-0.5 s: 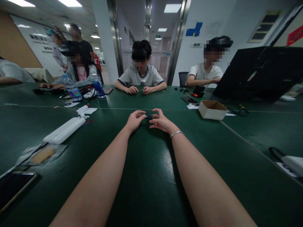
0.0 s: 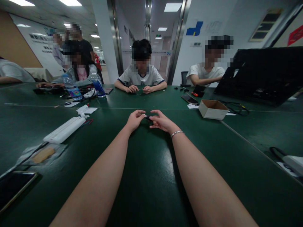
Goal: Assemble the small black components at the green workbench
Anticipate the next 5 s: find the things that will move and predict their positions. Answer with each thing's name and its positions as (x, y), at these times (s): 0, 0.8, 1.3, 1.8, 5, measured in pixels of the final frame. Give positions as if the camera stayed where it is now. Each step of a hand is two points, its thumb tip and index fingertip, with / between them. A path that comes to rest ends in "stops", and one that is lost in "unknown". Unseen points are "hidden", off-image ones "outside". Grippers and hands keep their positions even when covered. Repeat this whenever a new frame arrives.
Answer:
right hand: (149, 117)/(152, 112) (148, 118)/(152, 111) (149, 118)/(153, 112) (148, 117)/(152, 113) (142, 127)/(141, 123)

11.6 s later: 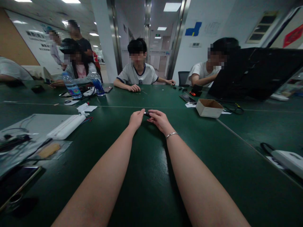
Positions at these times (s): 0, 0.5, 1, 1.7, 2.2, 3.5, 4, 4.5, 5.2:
left hand: (144, 109)/(143, 117) (143, 111)/(144, 113) (145, 112)/(144, 114) (144, 109)/(141, 117) (145, 110)/(145, 117) (145, 113)/(146, 113) (146, 113)/(146, 113) (145, 113)/(146, 112) (145, 116)/(147, 113)

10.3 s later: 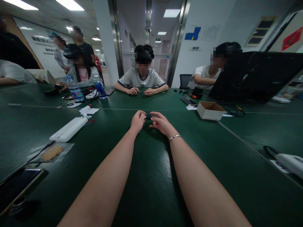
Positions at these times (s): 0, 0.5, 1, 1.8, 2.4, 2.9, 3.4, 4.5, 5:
left hand: (143, 114)/(145, 115) (143, 114)/(145, 115) (144, 113)/(146, 115) (146, 112)/(145, 119) (145, 111)/(145, 121) (145, 111)/(145, 121) (151, 116)/(145, 124) (66, 175)/(64, 179) (151, 120)/(149, 122)
right hand: (150, 117)/(150, 114) (150, 115)/(150, 114) (150, 114)/(150, 116) (150, 117)/(150, 114) (151, 119)/(150, 114) (149, 117)/(149, 115) (146, 125)/(148, 121) unknown

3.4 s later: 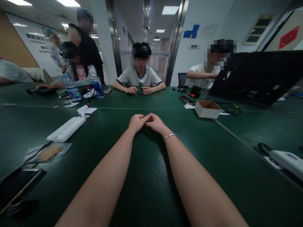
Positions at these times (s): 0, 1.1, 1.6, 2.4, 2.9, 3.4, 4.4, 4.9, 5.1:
small black ring cap: (16, 205) hidden hidden (144, 115) stops
left hand: (149, 115)/(143, 123) (64, 174)/(62, 179) (149, 119)/(147, 121) (142, 111)/(143, 114) (144, 111)/(144, 114) (147, 113)/(145, 113) (143, 110)/(142, 120) (144, 111)/(143, 120) (147, 113)/(144, 116)

